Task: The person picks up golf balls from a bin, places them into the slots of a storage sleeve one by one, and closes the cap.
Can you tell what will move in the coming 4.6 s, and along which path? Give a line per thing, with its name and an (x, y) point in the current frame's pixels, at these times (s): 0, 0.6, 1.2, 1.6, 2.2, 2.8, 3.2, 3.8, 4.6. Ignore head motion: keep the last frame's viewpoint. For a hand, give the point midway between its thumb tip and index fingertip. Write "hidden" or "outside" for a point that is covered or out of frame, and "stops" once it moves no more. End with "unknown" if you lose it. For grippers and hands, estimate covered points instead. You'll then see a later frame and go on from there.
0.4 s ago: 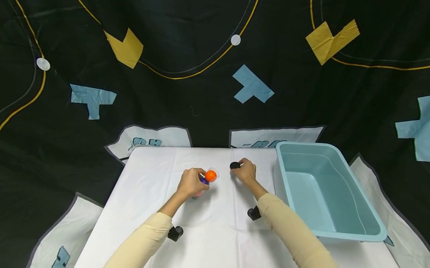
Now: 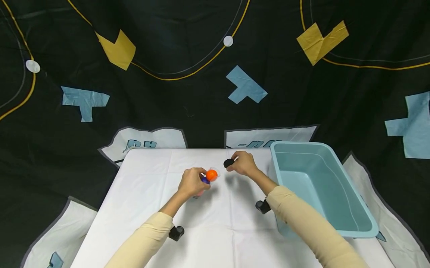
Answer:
clear storage sleeve with colored golf balls: (205, 181) (211, 180) (214, 181) (219, 182) (221, 185) stops
round black cap: (228, 163) (230, 169) (230, 170) (231, 173) (232, 176) stops
left hand: (210, 181) (215, 180) (219, 182) (225, 183) stops
right hand: (231, 165) (232, 170) (229, 172) (230, 176) stops

